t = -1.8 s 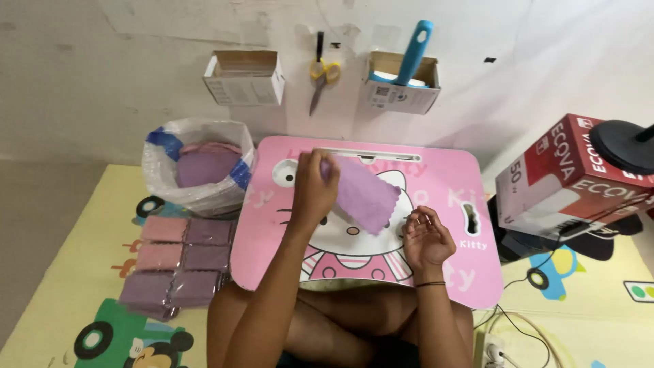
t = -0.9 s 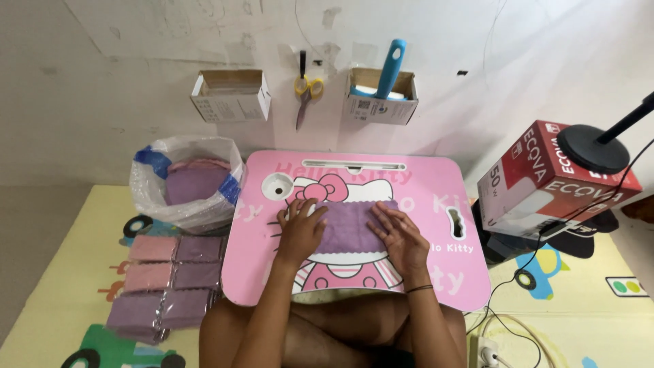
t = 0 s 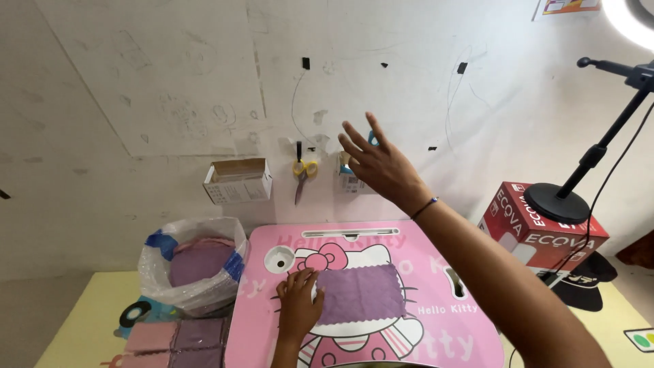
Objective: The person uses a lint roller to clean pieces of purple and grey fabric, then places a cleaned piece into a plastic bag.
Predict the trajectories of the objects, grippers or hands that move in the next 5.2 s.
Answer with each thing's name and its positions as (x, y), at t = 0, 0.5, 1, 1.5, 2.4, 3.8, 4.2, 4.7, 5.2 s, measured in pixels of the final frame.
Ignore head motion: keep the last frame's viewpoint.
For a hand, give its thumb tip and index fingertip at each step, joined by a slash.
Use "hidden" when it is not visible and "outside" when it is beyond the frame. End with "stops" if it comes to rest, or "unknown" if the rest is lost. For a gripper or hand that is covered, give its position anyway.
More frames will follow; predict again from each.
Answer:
blue lint roller: (366, 158) (383, 143) (393, 269) (385, 278) (387, 282) (353, 283) (398, 281) (413, 280) (405, 278)
left hand: (322, 289)/(319, 274) (321, 291)/(320, 276) (339, 311)/(336, 285) (335, 308)/(331, 284) (312, 290)/(315, 274) (317, 295)/(318, 281) (318, 296)/(321, 282) (315, 296)/(320, 283) (308, 293)/(314, 278)
right hand: (361, 160)/(362, 165) (406, 146)/(396, 148) (407, 272)/(411, 267) (383, 267)/(401, 272) (384, 270)/(398, 274) (353, 272)/(366, 284) (402, 270)/(414, 281) (416, 268)/(426, 281) (407, 267)/(420, 277)

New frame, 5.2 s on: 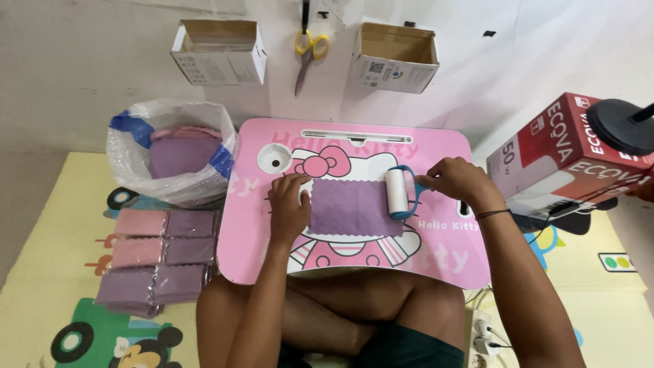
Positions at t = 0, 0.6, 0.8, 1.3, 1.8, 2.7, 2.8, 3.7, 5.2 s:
blue lint roller: (410, 189) (362, 196) (415, 200) (333, 211) (406, 221) (387, 228) (415, 229) (438, 210) (373, 201)
left hand: (305, 196)/(312, 182) (306, 198)/(318, 191) (308, 201)/(319, 192) (295, 197)/(313, 192) (302, 196)/(315, 193) (318, 196)/(314, 183) (319, 197)/(314, 182) (310, 197)/(304, 188) (332, 211)/(326, 186)
right hand: (419, 181)/(430, 191) (370, 189)/(377, 199) (427, 192)/(432, 203) (338, 203)/(348, 207) (414, 215)/(420, 228) (398, 222)/(403, 232) (424, 222)/(427, 232) (438, 230)/(436, 216) (378, 222)/(374, 201)

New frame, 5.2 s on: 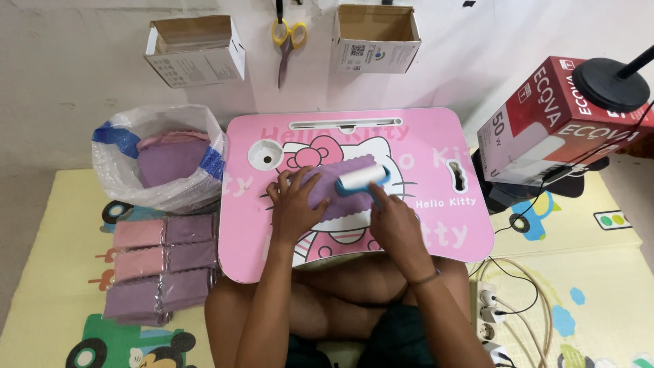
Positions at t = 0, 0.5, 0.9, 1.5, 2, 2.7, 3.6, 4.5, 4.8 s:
blue lint roller: (368, 187) (355, 162) (377, 208) (350, 218) (347, 222) (346, 224) (322, 222) (362, 150) (424, 149)
left hand: (328, 202)/(320, 177) (327, 203)/(320, 177) (325, 205)/(319, 179) (300, 192)/(303, 182) (292, 189)/(288, 178) (288, 188)/(285, 180) (280, 185)/(283, 177) (290, 186)/(288, 181) (296, 189)/(290, 188)
right hand: (375, 207)/(369, 187) (366, 181)/(360, 163) (385, 231)/(381, 208) (362, 229)/(351, 215) (359, 243)/(352, 223) (358, 245)/(352, 221) (330, 244)/(325, 220) (370, 169)/(368, 150) (426, 169)/(431, 152)

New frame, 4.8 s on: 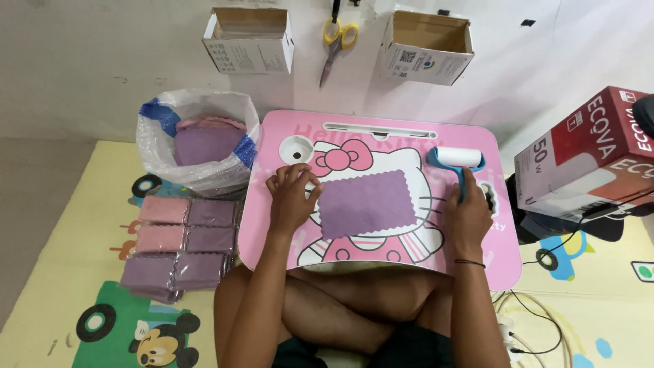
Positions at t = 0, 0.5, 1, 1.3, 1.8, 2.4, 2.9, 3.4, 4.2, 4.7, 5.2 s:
purple and grey cloth: (366, 204) (341, 177) (363, 214) (360, 217) (379, 214) (370, 203) stops
blue lint roller: (459, 167) (460, 171) (460, 171) (461, 170) (462, 171) (406, 192) (410, 200) (410, 211) (405, 193) (399, 174) (407, 222)
left hand: (323, 188)/(317, 186) (304, 158)/(300, 161) (403, 184)/(408, 181) (354, 209)/(366, 202) (356, 209)/(361, 197) (344, 203)/(345, 183) (342, 203)/(339, 184) (342, 202)/(339, 185) (338, 199)/(335, 181) stops
right hand: (458, 186)/(465, 170) (458, 190)/(466, 175) (458, 191)/(466, 174) (460, 192)/(466, 174) (458, 195)/(467, 175) (412, 218)/(406, 195) (415, 225)/(410, 202) (418, 235)/(412, 214) (413, 217)/(407, 196) (405, 198)/(402, 176) (412, 249)/(408, 226)

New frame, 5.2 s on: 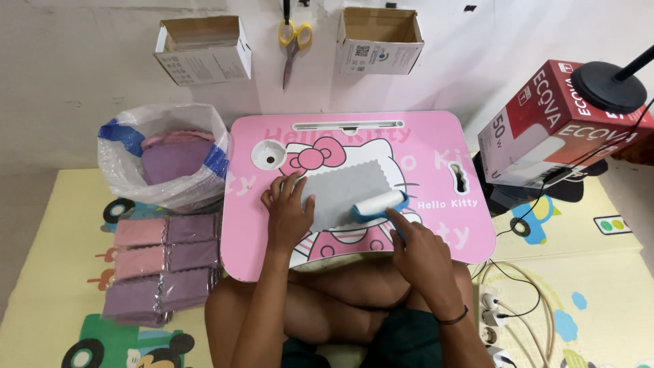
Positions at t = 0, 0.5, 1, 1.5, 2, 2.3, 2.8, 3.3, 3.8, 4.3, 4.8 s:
blue lint roller: (384, 211) (361, 199) (346, 168) (371, 220) (350, 212) (321, 179) (388, 165) (312, 183) (401, 160) (377, 177) (343, 189)
left hand: (311, 197)/(306, 181) (304, 196)/(305, 181) (305, 195)/(306, 180) (295, 197)/(300, 185) (296, 196)/(299, 187) (282, 194)/(289, 179) (282, 194)/(288, 180) (271, 193)/(274, 176) (317, 198)/(313, 182) (290, 191)/(298, 175) (289, 187)/(297, 178)
right hand: (392, 236)/(385, 214) (372, 218)/(364, 201) (354, 189)/(348, 170) (386, 238)/(373, 218) (366, 220)/(355, 209) (332, 188)/(325, 177) (405, 163)/(397, 151) (328, 182)/(315, 170) (422, 160)/(412, 147) (390, 175)/(380, 165) (360, 192)/(346, 180)

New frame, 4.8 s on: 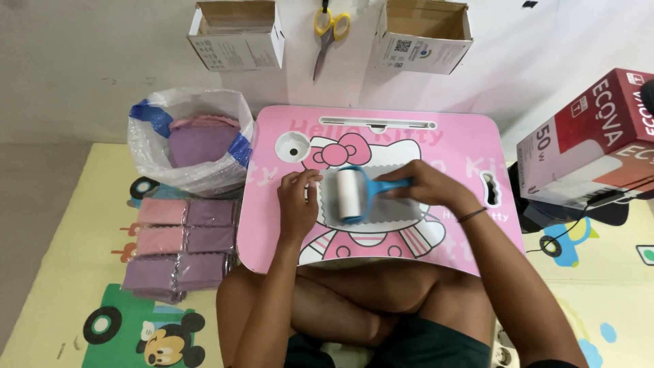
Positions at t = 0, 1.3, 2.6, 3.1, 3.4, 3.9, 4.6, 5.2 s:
purple and grey cloth: (370, 197) (370, 197) (387, 199) (380, 185) (387, 193) (384, 204) stops
blue lint roller: (366, 190) (433, 210) (468, 162) stops
left hand: (311, 183)/(319, 174) (330, 191)/(328, 179) (386, 167)/(382, 160) (359, 177)/(350, 183) (364, 183)/(359, 178) (351, 188)/(360, 192) (351, 185)/(353, 194) (361, 187)/(359, 174)
right hand: (384, 196)/(370, 181) (454, 219)/(443, 202) (393, 206)/(390, 204) (399, 189)/(397, 176) (406, 184)/(424, 189) (411, 191)/(402, 188) (410, 194)/(403, 197) (413, 195)/(399, 193)

